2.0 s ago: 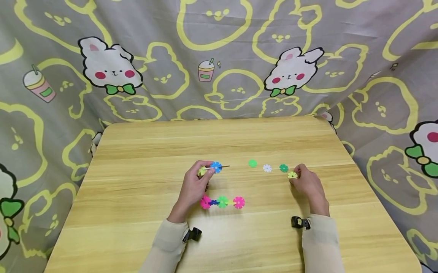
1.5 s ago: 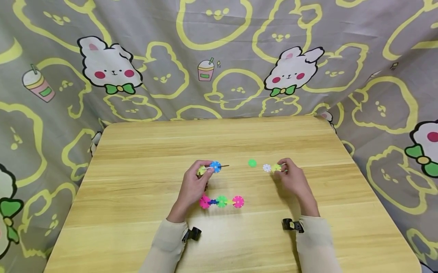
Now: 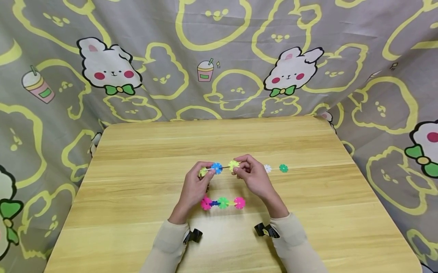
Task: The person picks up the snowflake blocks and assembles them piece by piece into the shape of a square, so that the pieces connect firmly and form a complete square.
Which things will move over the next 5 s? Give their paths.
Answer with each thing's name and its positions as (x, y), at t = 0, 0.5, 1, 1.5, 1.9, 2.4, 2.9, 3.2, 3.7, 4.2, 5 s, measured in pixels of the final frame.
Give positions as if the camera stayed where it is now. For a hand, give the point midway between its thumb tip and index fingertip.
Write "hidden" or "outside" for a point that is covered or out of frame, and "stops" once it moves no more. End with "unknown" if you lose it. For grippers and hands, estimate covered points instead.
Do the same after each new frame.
multicolored snowflake block assembly: (208, 190) (209, 190) (210, 187) (221, 196) (222, 200) (220, 195) (219, 194) (220, 194) stops
yellow snowflake block: (234, 165) (233, 166) (233, 163) (222, 168) (218, 167) (207, 163) (204, 161) (204, 161) (206, 162) (207, 162) (209, 164)
dark green snowflake block: (283, 168) (283, 168) (283, 168) (283, 168) (283, 168) (283, 168) (283, 168) (282, 171) (282, 173) (257, 158) (222, 164)
left hand: (214, 168) (215, 169) (215, 168) (216, 167) (216, 171) (206, 166) (204, 165) (204, 165) (205, 166) (207, 166) (209, 167)
right hand: (234, 166) (232, 167) (235, 162) (224, 165) (223, 165) (273, 152) (287, 167) (285, 171) (283, 174) (257, 159) (224, 167)

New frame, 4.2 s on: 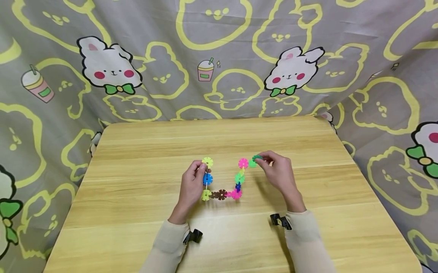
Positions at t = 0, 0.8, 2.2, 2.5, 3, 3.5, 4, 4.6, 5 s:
dark green snowflake block: (257, 158) (222, 164) (217, 168) (217, 167) (213, 163) (213, 164) (215, 165) stops
white snowflake block: (267, 168) (267, 168) (267, 168) (267, 168) (267, 168) (266, 168) (267, 171) (259, 159) (240, 161)
right hand: (257, 159) (224, 167) (220, 169) (222, 168) (268, 159) (269, 170) (268, 172) (259, 159) (240, 160)

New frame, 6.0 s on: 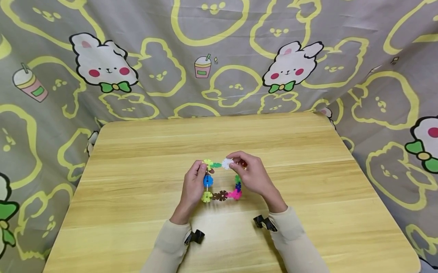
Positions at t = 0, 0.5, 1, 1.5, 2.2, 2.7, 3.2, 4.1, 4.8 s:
yellow snowflake block: (208, 165) (209, 165) (209, 165) (211, 165) (211, 166) (208, 167) (203, 169) stops
dark green snowflake block: (216, 165) (217, 166) (217, 165) (218, 166) (218, 167) (216, 168) (208, 166) stops
white snowflake block: (228, 163) (228, 165) (228, 164) (228, 165) (226, 165) (223, 165) (216, 165) stops
right hand: (227, 163) (228, 164) (228, 164) (227, 165) (226, 166) (224, 164) (233, 157) (252, 163) (246, 158)

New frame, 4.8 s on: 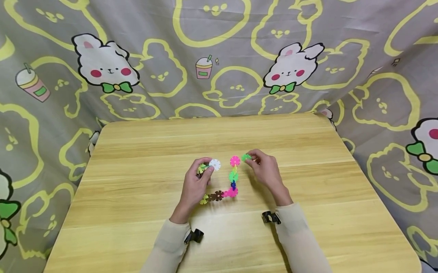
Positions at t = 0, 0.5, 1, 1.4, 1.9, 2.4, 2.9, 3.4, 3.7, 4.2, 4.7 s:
light green snowflake block: (246, 158) (237, 154) (226, 164) (225, 166) (223, 168) (224, 165) stops
right hand: (247, 159) (237, 157) (227, 167) (227, 169) (225, 169) (238, 154) (235, 161) stops

